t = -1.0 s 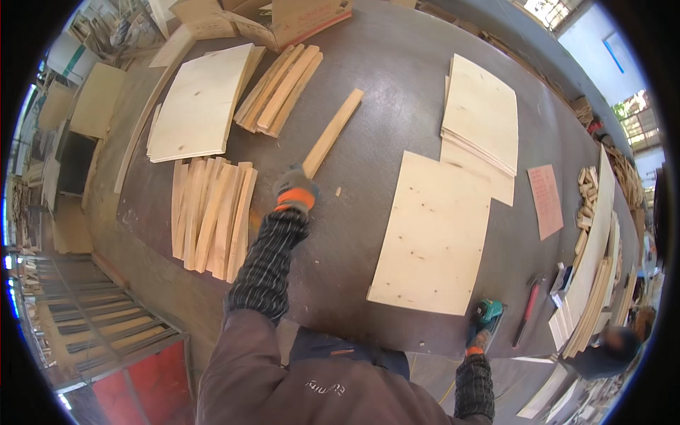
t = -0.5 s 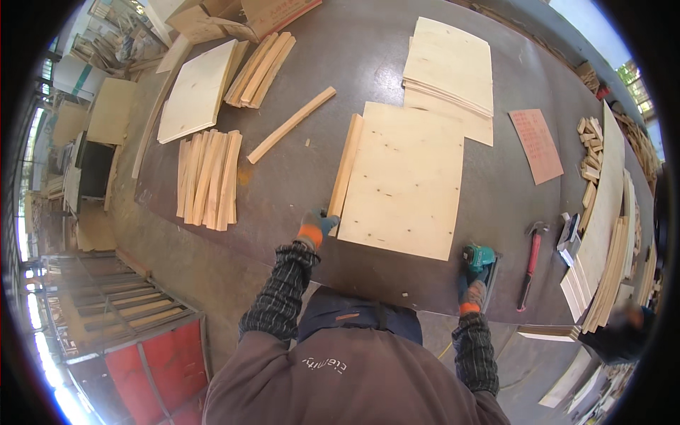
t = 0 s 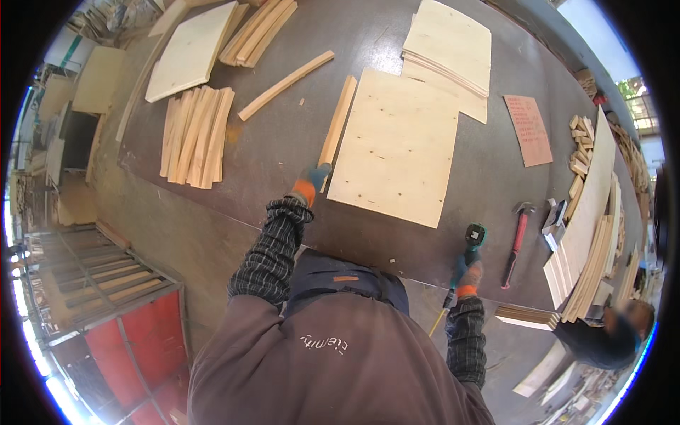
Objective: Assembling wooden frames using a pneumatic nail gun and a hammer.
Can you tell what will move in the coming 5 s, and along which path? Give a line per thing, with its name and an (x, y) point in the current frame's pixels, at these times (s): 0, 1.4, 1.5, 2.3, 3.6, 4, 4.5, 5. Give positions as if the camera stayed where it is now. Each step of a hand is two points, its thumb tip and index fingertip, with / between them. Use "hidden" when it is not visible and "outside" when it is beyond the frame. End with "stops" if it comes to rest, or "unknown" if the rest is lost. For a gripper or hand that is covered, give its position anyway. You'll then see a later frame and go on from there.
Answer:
teal pneumatic nail gun: (472, 246) (432, 243) (431, 244) (425, 264) (409, 259) (447, 213) (434, 125) (416, 93)
plywood sheet with knots: (397, 147) (411, 149) (410, 153) (388, 181) (396, 180) (397, 168) (391, 167) (398, 174)
wooden strip: (337, 125) (366, 148) (365, 152) (346, 175) (353, 173) (354, 158) (358, 159) (364, 162)
left hand: (328, 164)/(325, 166) (366, 180)/(387, 183) (362, 180)/(385, 184) (351, 214)/(366, 214) (358, 221)/(370, 216) (352, 166)/(373, 177) (360, 166)/(377, 183) (365, 173)/(375, 183)
right hand: (460, 255)/(464, 250) (418, 257)/(417, 260) (417, 260)/(415, 263) (426, 293)/(422, 277) (425, 293)/(413, 267) (451, 244)/(433, 227) (441, 143)/(435, 151) (426, 101)/(421, 114)

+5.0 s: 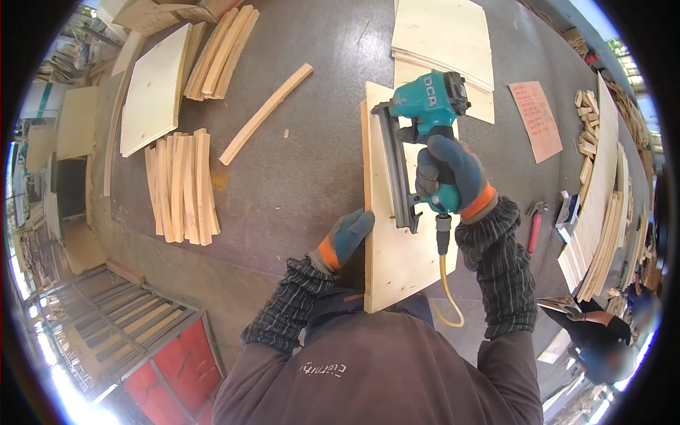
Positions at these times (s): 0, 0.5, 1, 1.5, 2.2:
teal pneumatic nail gun: (423, 127) (421, 136) (409, 185) (390, 182) (375, 211)
plywood sheet with knots: (406, 200) (408, 199) (407, 194) (400, 183) (395, 180)
wooden strip: (368, 200) (368, 199) (359, 199) (352, 190) (348, 190)
left hand: (372, 216)/(383, 219) (371, 215)/(381, 222) (380, 233)/(381, 215) (367, 216)/(363, 202) (349, 263)/(340, 242)
right hand: (436, 137)/(431, 153) (434, 149)/(428, 157) (420, 201)/(415, 212) (396, 192)/(390, 197) (374, 225)/(370, 226)

